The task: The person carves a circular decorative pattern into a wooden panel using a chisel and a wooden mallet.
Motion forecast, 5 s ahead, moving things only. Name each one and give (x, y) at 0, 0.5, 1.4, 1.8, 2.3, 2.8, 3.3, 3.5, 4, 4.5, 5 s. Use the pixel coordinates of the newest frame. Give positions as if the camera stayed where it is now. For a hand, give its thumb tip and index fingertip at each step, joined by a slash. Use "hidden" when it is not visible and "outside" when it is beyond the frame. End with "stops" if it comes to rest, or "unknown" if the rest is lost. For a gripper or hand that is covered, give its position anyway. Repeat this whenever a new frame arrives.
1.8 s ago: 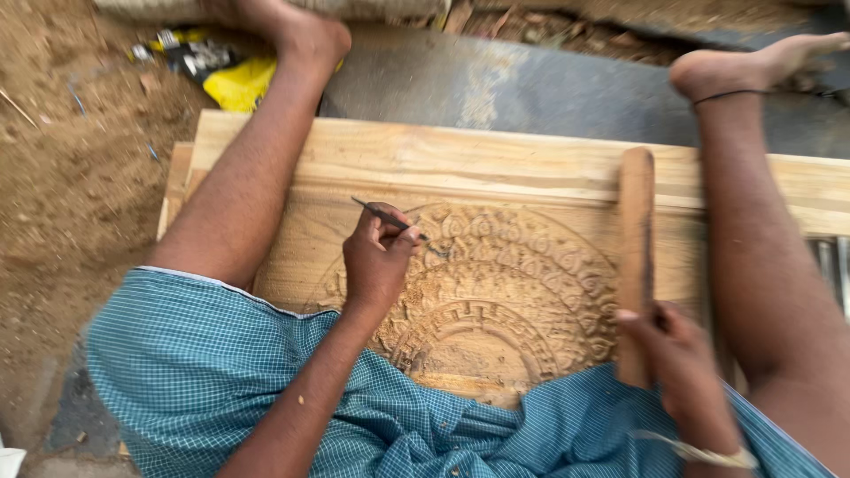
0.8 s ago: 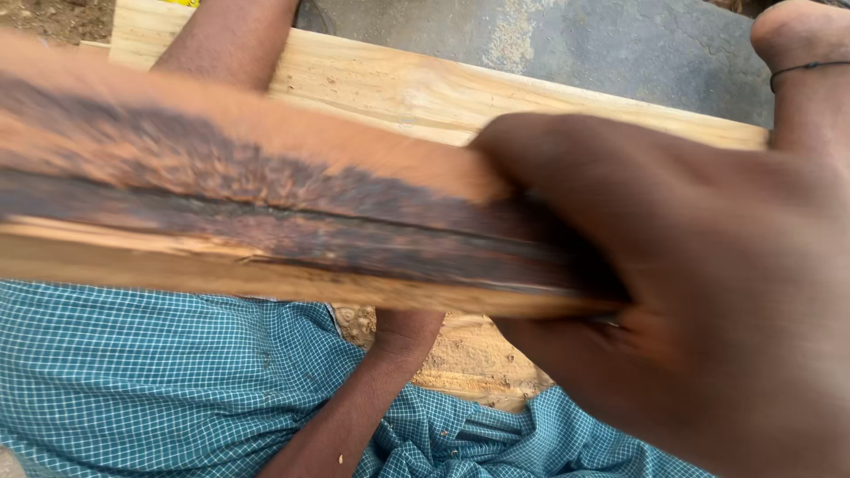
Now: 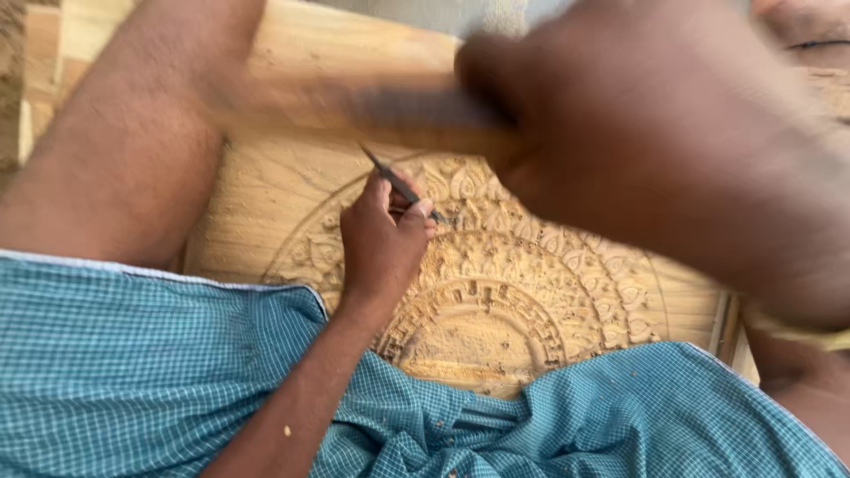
thin dark metal chisel: (400, 185) (422, 180) (457, 171) (443, 165) (445, 142) (465, 167) (461, 156) (452, 157) (443, 151) (424, 154) (400, 188)
wooden block mallet: (405, 117) (456, 114) (558, 127) (779, 177) (702, 182) (751, 173) (769, 132) (600, 130) (550, 115) (719, 90) (446, 163)
left hand: (425, 201)/(416, 191) (434, 200)/(431, 191) (457, 204)/(457, 189) (450, 201)/(443, 180) (456, 185)/(452, 165) (447, 187)/(464, 171) (437, 181)/(456, 147) (439, 193)/(450, 165) (431, 189)/(441, 155) (431, 190)/(423, 166) (415, 202)/(408, 192)
right hand: (499, 125)/(487, 92) (577, 167)/(585, 105) (608, 203)/(656, 112) (671, 245)/(716, 227) (637, 256)/(688, 221) (660, 266)/(694, 252) (642, 228)/(678, 184) (637, 206)/(673, 159) (612, 185)/(651, 136) (574, 138)/(621, 92) (538, 244)/(554, 155)

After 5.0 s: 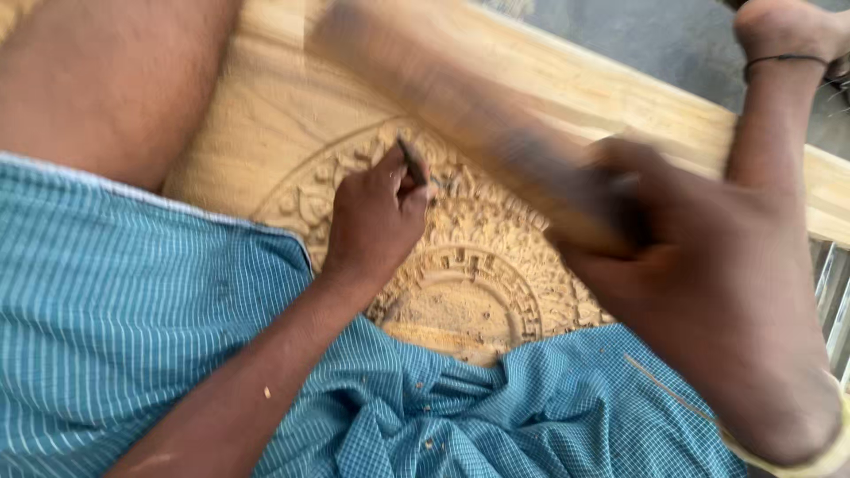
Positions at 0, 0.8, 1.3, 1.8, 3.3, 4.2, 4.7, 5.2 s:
thin dark metal chisel: (416, 166) (473, 142) (415, 114) (360, 174) (382, 134) (440, 155) (429, 150) (442, 152)
wooden block mallet: (491, 139) (784, 215) (741, 190) (626, 152) (605, 39) (667, 163) (608, 183) (698, 157)
left hand: (428, 182)/(424, 171) (453, 173)/(454, 157) (399, 148)/(403, 146) (388, 180)/(378, 171) (400, 168)/(394, 159) (418, 195)/(422, 181) (420, 177)/(432, 150) (422, 170)/(445, 140)
right hand: (567, 230)/(607, 144) (693, 209)/(705, 227) (657, 283)/(695, 264) (580, 290)/(629, 216) (523, 138)/(579, 82) (583, 242)/(638, 201) (576, 276)/(622, 230) (610, 220)/(655, 183)

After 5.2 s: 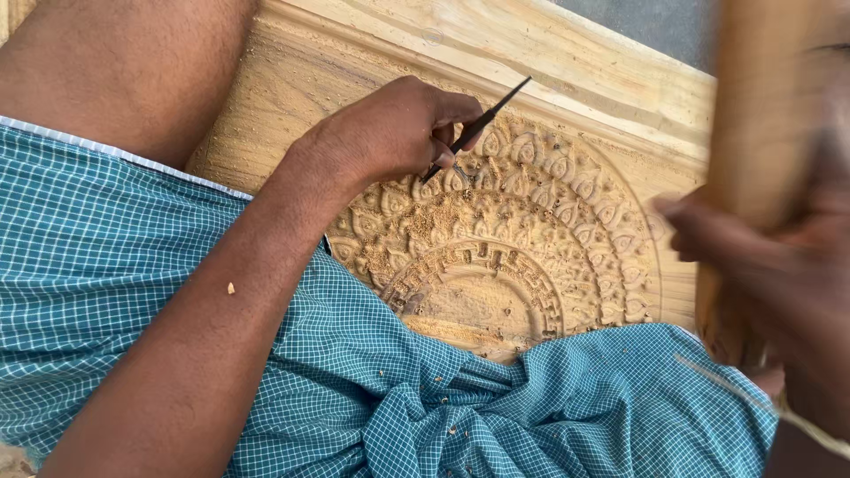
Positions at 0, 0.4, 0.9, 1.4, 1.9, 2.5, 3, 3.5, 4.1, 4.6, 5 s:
thin dark metal chisel: (473, 130) (462, 122) (444, 115) (422, 119) (393, 173) (378, 138) (398, 133) (420, 127) (387, 100) (533, 115) (534, 112)
wooden block mallet: (760, 146) (618, 106) (565, 85) (743, 47) (435, 133) (664, 194) (487, 162) (849, 178) (668, 239) (662, 232) (771, 103)
left hand: (452, 147)/(477, 117) (448, 145)/(464, 125) (429, 144)/(435, 130) (423, 153)/(421, 132) (398, 176)/(390, 160) (420, 156)/(404, 141) (399, 197)/(390, 193) (442, 135)/(426, 120) (407, 133)/(403, 124) (535, 144)/(537, 127) (532, 140)/(539, 123)
right hand: (652, 210)/(704, 172) (652, 204)/(692, 138) (632, 188)/(678, 115) (587, 124)/(651, 55) (550, 215)/(559, 136) (633, 290)/(688, 249) (632, 300)/(706, 219) (721, 271)/(770, 261) (647, 268)/(633, 262) (627, 293)/(639, 271) (744, 203)/(803, 134)

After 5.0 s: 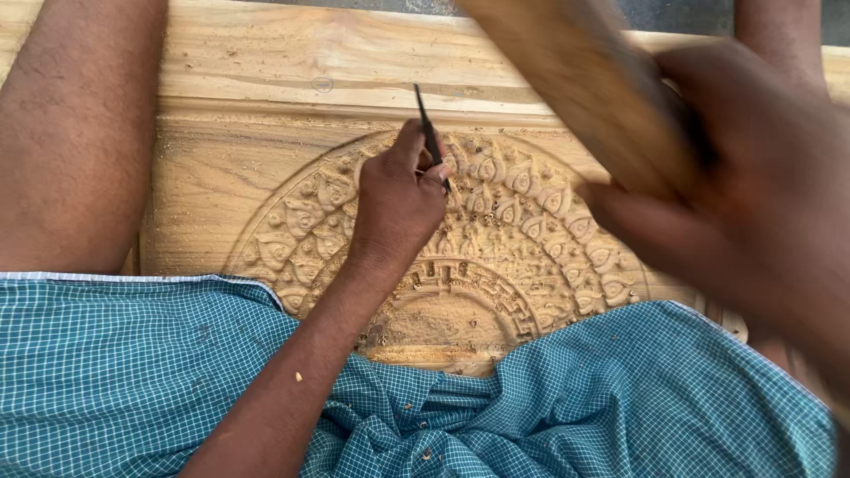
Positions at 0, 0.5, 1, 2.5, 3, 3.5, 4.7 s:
thin dark metal chisel: (432, 139) (426, 128) (448, 133) (486, 146) (486, 148) (477, 130) (440, 151)
wooden block mallet: (604, 93) (632, 5) (553, 63) (721, 185) (734, 212) (746, 132) (637, 95)
left hand: (439, 165)/(440, 148) (443, 165)/(434, 152) (449, 164)/(453, 136) (465, 162)/(484, 155) (458, 173)/(478, 155) (451, 167)/(473, 131) (436, 175)/(438, 154)
right hand: (609, 201)/(651, 113) (594, 101)/(584, 60) (614, 163)/(632, 65) (647, 291)/(675, 275) (648, 265)/(665, 243) (636, 181)/(677, 153) (582, 187)/(627, 108)

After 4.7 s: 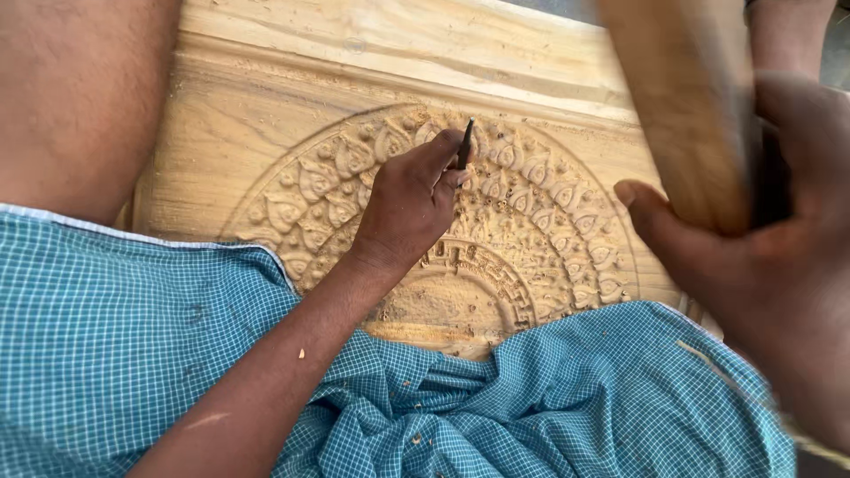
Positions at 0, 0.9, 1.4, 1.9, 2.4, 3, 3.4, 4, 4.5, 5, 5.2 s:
thin dark metal chisel: (464, 154) (326, 96) (305, 95) (300, 111) (298, 110) (298, 109) (282, 108) (274, 110) (282, 114) stops
wooden block mallet: (691, 119) (840, 147) (706, 114) stops
left hand: (457, 178)/(461, 157) (382, 114)/(363, 101) (356, 104)/(334, 91) (341, 111)/(316, 107) (337, 106)/(314, 106) (335, 106)/(313, 105) (322, 101)/(297, 98) (315, 103)/(289, 101) (316, 110)/(297, 109) (309, 113)/(293, 109) (307, 113)/(294, 110)
right hand: (617, 207)/(676, 131) (705, 228)/(772, 202) (656, 218)/(739, 177) (618, 236)/(695, 180) (613, 235)/(686, 185) (615, 234)/(690, 183) (635, 227)/(689, 182) (635, 229)/(684, 194) (623, 232)/(682, 193) (653, 279)/(690, 176) (647, 246)/(691, 175)

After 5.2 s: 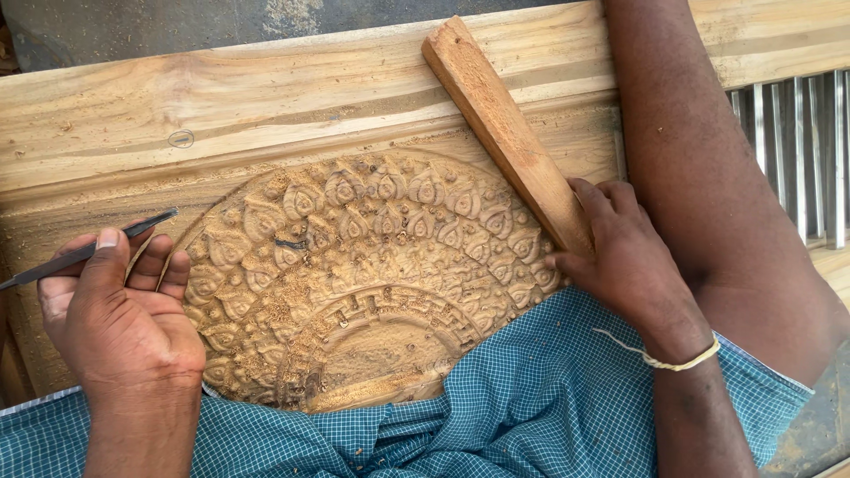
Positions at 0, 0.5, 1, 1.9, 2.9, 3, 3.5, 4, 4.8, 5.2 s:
thin dark metal chisel: (74, 256) (81, 257) outside (200, 179) (185, 154) (187, 155) (157, 152) (149, 162) (130, 219) (127, 219)
wooden block mallet: (515, 151) (515, 151) (490, 202) (346, 252) (232, 67) (203, 75) outside outside outside outside
left hand: (112, 239)/(95, 240) (128, 238)/(109, 242) outside (203, 200)/(210, 185) (207, 204)/(195, 156) (195, 208)/(185, 147) (191, 205)/(170, 177) (185, 204)/(165, 184) (152, 219)/(127, 213) (168, 231)/(137, 225)
right hand: (549, 263)/(575, 177) (535, 238)/(571, 185) (514, 253)/(566, 223) (462, 330)/(480, 300) (345, 164)/(362, 49) (355, 156)/(369, 31) (256, 77)/outside (204, 100)/(171, 18) (231, 190)/(191, 149) (107, 219)/(52, 160)

